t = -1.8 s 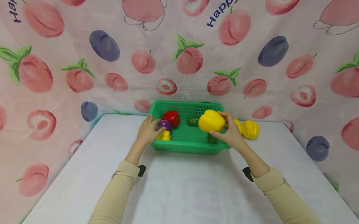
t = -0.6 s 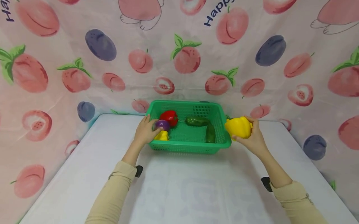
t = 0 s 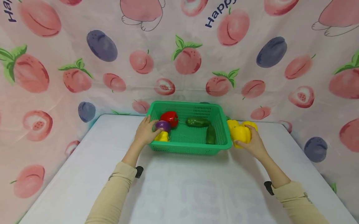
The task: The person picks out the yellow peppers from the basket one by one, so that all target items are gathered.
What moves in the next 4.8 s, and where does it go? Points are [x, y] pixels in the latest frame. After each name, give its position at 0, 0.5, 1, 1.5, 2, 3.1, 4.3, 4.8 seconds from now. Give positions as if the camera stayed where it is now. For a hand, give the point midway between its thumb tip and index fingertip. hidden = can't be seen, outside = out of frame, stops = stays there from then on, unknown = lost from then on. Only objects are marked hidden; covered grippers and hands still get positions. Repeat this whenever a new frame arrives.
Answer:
yellow bell pepper: [241, 136] [238, 139] [237, 144] stops
right hand: [242, 132] [239, 137] [236, 141] [234, 142] [235, 142] [220, 117] [184, 118] [172, 125]

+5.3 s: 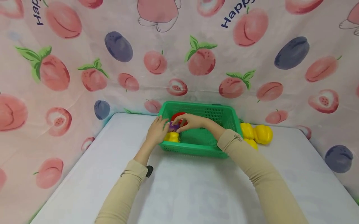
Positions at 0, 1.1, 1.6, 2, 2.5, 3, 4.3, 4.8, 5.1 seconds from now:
yellow bell pepper: [172, 138] [172, 138] [175, 138] [178, 137] [180, 135] [183, 132] [197, 129] [207, 134] [214, 136]
right hand: [176, 128] [174, 136] [175, 136] [178, 137] [180, 135] [182, 130] [196, 126] [207, 131] [215, 131]

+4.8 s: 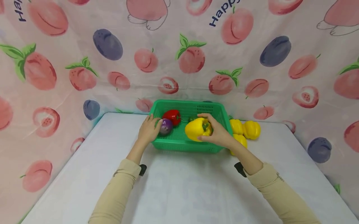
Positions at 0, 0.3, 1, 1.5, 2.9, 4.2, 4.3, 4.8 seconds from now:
yellow bell pepper: [198, 129] [205, 131] [223, 130] [232, 132] [255, 136] [258, 145] stops
right hand: [198, 127] [206, 127] [224, 126] [232, 126] [255, 128] [257, 136] [256, 136] [254, 138]

